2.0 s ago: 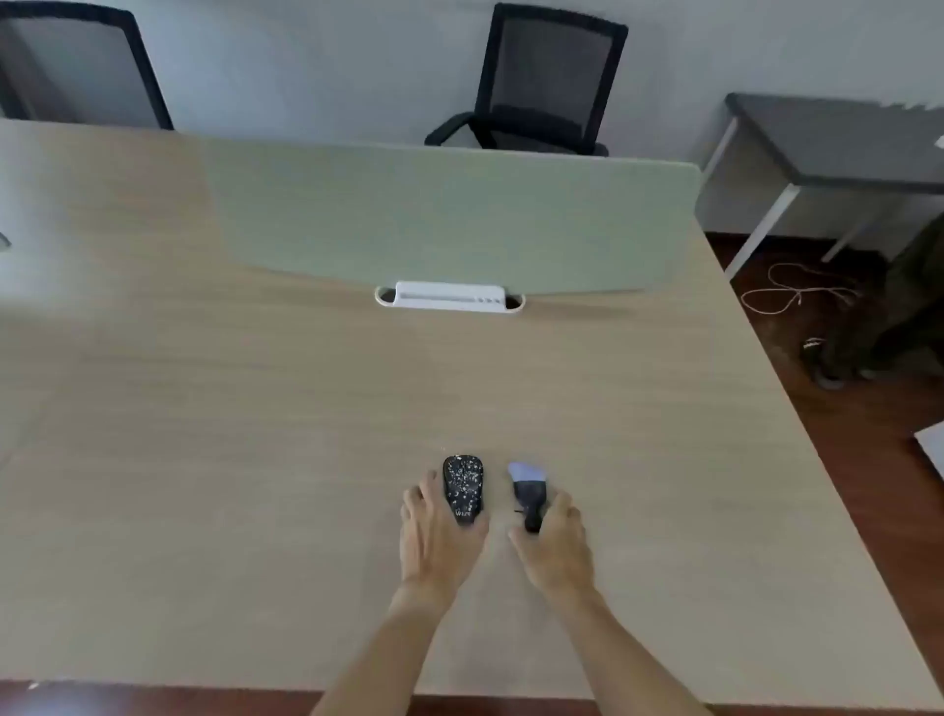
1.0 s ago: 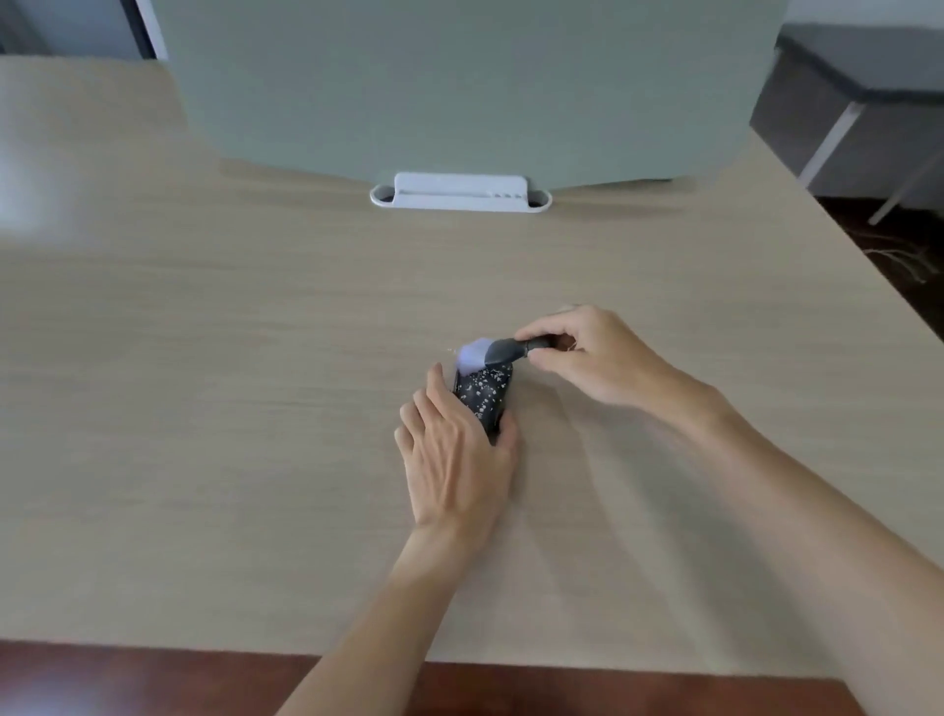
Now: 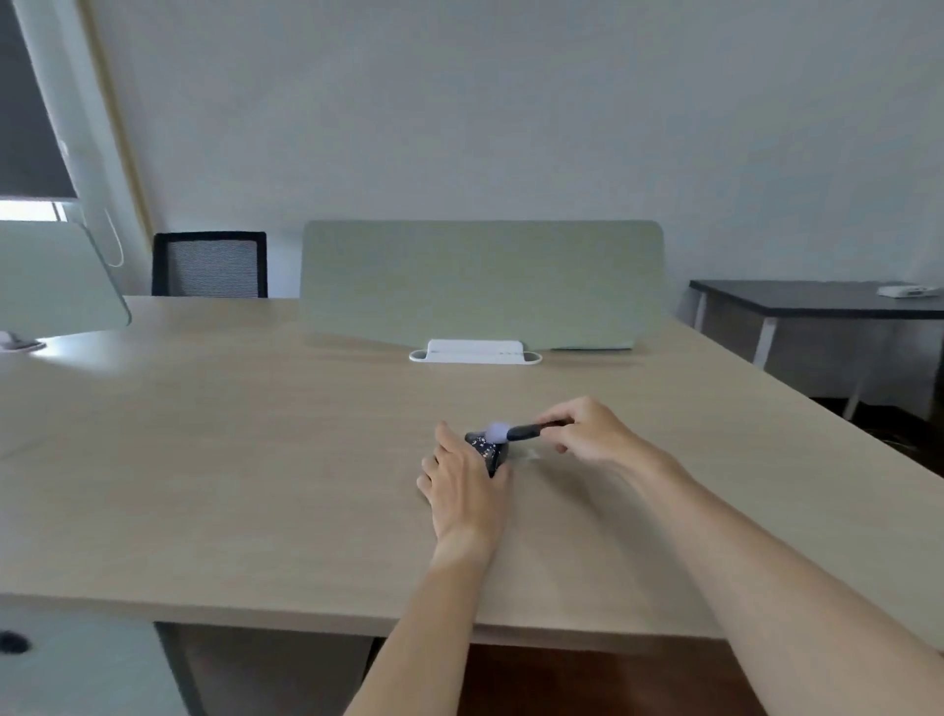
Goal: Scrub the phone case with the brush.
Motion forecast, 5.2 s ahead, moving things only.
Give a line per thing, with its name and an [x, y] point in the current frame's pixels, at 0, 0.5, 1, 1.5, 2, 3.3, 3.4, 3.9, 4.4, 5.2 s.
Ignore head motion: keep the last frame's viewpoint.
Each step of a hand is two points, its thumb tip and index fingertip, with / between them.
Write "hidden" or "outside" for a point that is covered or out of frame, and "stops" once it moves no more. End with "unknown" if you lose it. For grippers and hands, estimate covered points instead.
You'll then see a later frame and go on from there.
black brush with lavender bristles: [522, 433] [523, 430] [539, 437] [511, 427] [522, 425] [486, 415] [501, 415] [507, 416] [519, 418] [509, 423]
left hand: [508, 459]/[439, 427] [511, 453]/[441, 420] [515, 456]/[435, 421] [514, 456]/[430, 418] [516, 454]/[430, 417] [496, 455]/[456, 438] [488, 457]/[457, 439] [478, 453]/[465, 438] [468, 455]/[468, 436] [462, 455]/[471, 425]
right hand: [549, 435]/[530, 437] [551, 433]/[531, 440] [565, 430]/[532, 433] [547, 418]/[514, 421] [560, 415]/[524, 417] [511, 399]/[489, 403] [528, 397]/[506, 404] [532, 399]/[506, 402] [540, 398]/[518, 403] [537, 416]/[513, 416]

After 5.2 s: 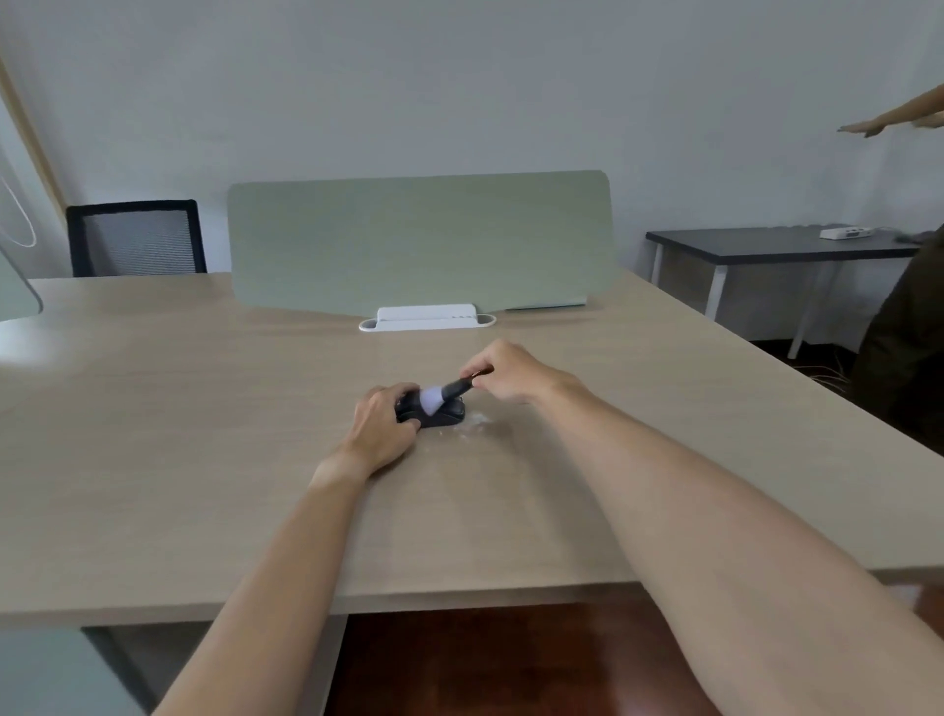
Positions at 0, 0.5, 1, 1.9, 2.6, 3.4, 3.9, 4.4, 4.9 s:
black brush with lavender bristles: [456, 388] [451, 387] [472, 387] [471, 382] [461, 373] [472, 374] [458, 369] [451, 369] [447, 375]
left hand: [410, 424]/[418, 393] [406, 426]/[416, 393] [403, 426]/[416, 391] [420, 407]/[429, 385] [434, 413]/[432, 389] [413, 415]/[415, 388] [420, 422]/[415, 391] stops
right hand: [483, 379]/[460, 381] [477, 373]/[457, 371] [497, 371]/[474, 370] [494, 366]/[475, 368] [485, 361]/[469, 361] [496, 361]/[479, 359] [481, 355]/[464, 355] [475, 355]/[458, 358] [472, 360]/[454, 361]

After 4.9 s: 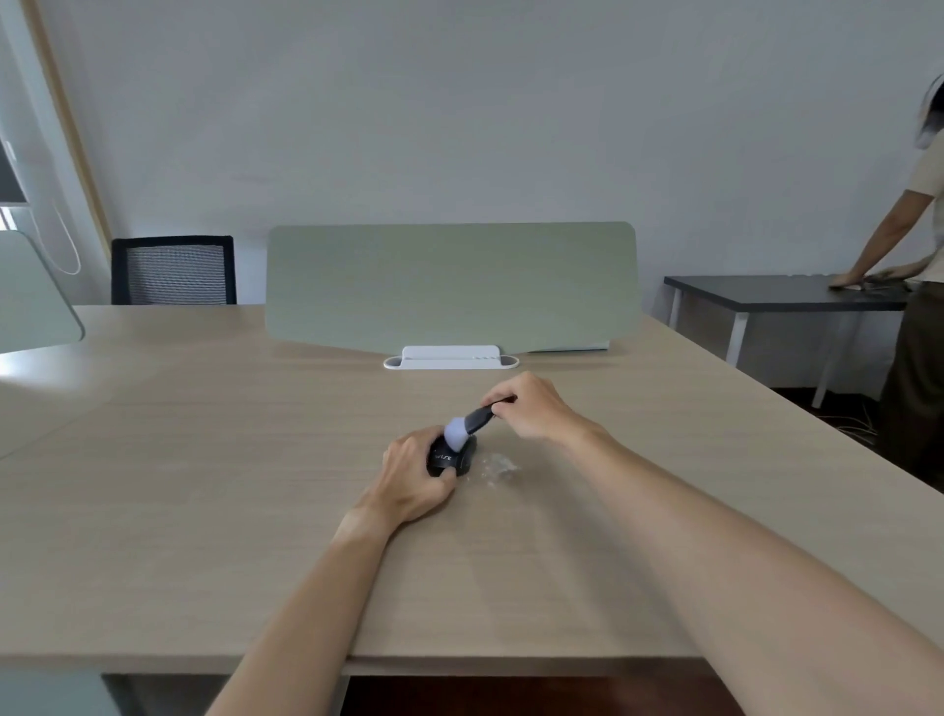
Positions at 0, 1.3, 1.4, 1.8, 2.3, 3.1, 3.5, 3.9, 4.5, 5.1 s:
black brush with lavender bristles: [476, 419] [475, 419] [482, 427] [487, 427] [491, 423] [463, 432] [473, 427] [482, 421] [476, 429] [485, 414]
left hand: [446, 468]/[450, 452] [450, 470]/[455, 445] [450, 471]/[453, 438] [447, 465]/[446, 436] [440, 468]/[442, 435] [436, 464]/[432, 448] stops
right hand: [502, 406]/[484, 405] [500, 407]/[482, 406] [504, 412]/[487, 411] [510, 411]/[488, 411] [513, 404]/[488, 404] [505, 432]/[477, 440] [509, 429]/[470, 419] [515, 424]/[482, 412] [505, 431]/[494, 423] [506, 406]/[491, 404]

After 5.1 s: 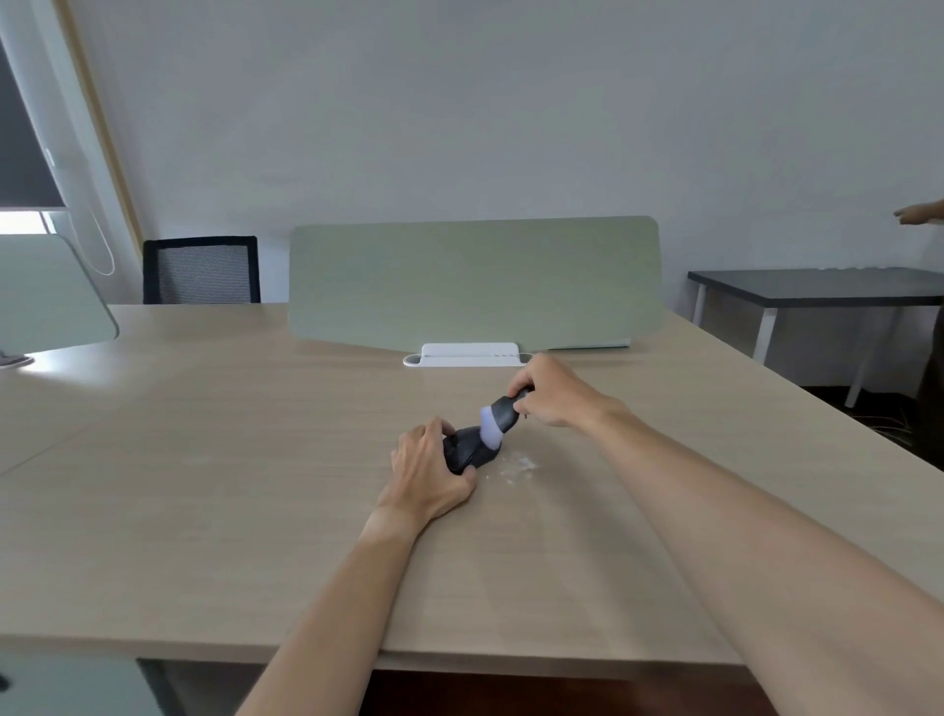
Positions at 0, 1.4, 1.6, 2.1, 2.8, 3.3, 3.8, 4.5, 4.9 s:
black brush with lavender bristles: [504, 412] [505, 411] [487, 427] [488, 433] [497, 420] [478, 431] [479, 427] [509, 421] [501, 425]
left hand: [469, 469]/[451, 441] [475, 465]/[467, 431] [459, 471]/[466, 444] [454, 473]/[465, 450] [445, 466]/[463, 436] [449, 465]/[456, 432] [444, 465]/[455, 437] [459, 461]/[444, 431] [459, 463]/[436, 415]
right hand: [525, 404]/[510, 402] [530, 398]/[509, 400] [511, 416]/[500, 418] [518, 422]/[497, 422] [528, 410]/[507, 407] [510, 421]/[495, 421] [509, 417]/[502, 423] [538, 402]/[538, 404] [524, 411]/[523, 414]

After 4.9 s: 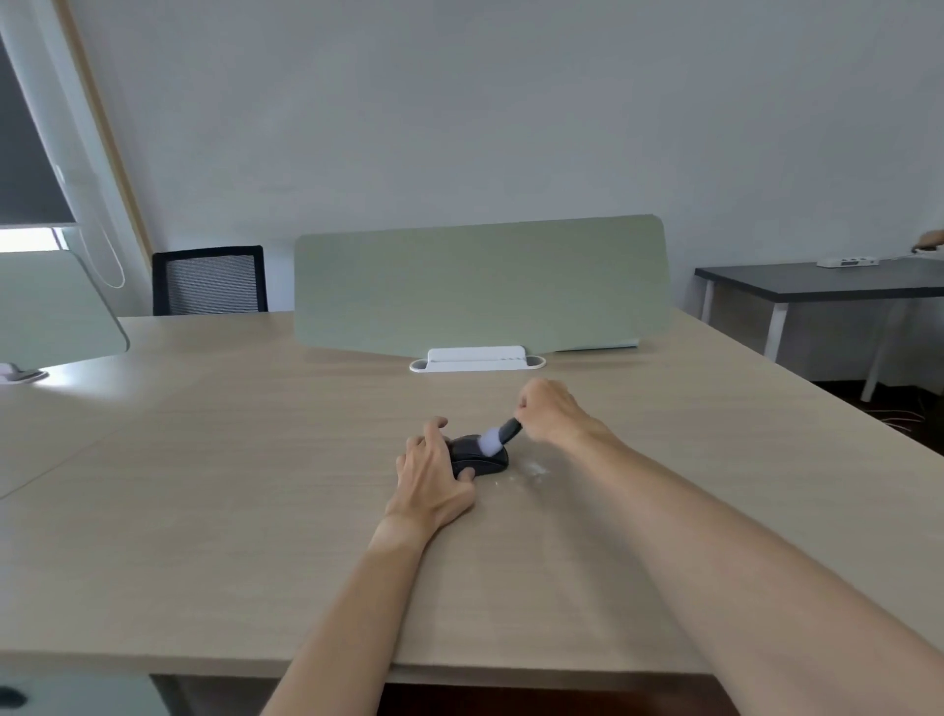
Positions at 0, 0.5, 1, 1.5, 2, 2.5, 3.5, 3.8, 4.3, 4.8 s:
black brush with lavender bristles: [509, 431] [512, 432] [510, 425] [497, 422] [506, 425] [519, 412] [503, 424] [506, 422] [502, 408] [497, 415]
left hand: [467, 470]/[443, 422] [461, 471]/[446, 425] [457, 472]/[450, 435] [458, 471]/[454, 448] [459, 470]/[453, 448] [466, 470]/[454, 444] [479, 474]/[472, 436] [465, 473]/[473, 441] [482, 472]/[465, 443] [492, 472]/[469, 441]
right hand: [532, 416]/[530, 420] [536, 412]/[525, 419] [536, 413]/[520, 412] [525, 413]/[503, 408] [534, 418]/[513, 413] [547, 406]/[527, 401] [532, 415]/[527, 420] [533, 413]/[511, 411] [531, 398]/[523, 402] [529, 406]/[530, 416]

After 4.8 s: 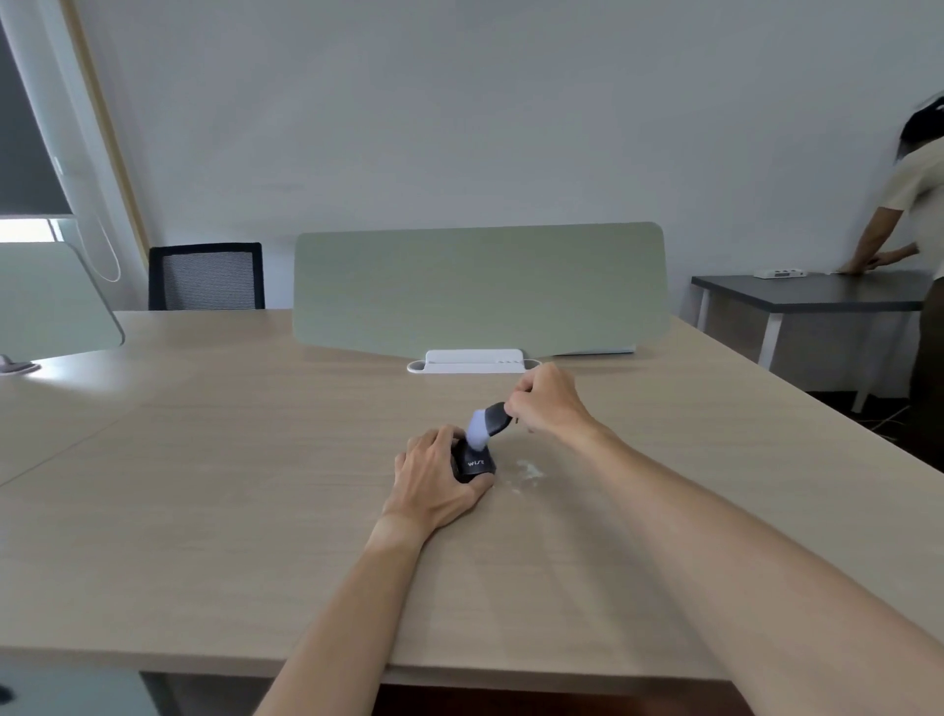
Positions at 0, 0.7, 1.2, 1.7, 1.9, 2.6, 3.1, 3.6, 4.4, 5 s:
black brush with lavender bristles: [496, 418] [484, 436] [496, 436] [504, 423] [491, 424] [492, 437] [485, 437] [478, 430] [498, 438] [507, 435]
left hand: [490, 474]/[467, 442] [489, 475]/[462, 458] [501, 475]/[457, 459] [500, 478]/[459, 456] [496, 479]/[459, 454] [490, 478]/[459, 455] [477, 472]/[457, 432] [474, 473]/[466, 451] [460, 474]/[444, 427] [456, 474]/[455, 438]
right hand: [528, 410]/[528, 419] [510, 426]/[496, 430] [524, 418]/[508, 424] [514, 410]/[518, 417] [492, 405]/[508, 423] [493, 414]/[516, 428] [479, 415]/[511, 433] [490, 419]/[510, 436] [510, 424]/[530, 428] [526, 415]/[533, 419]

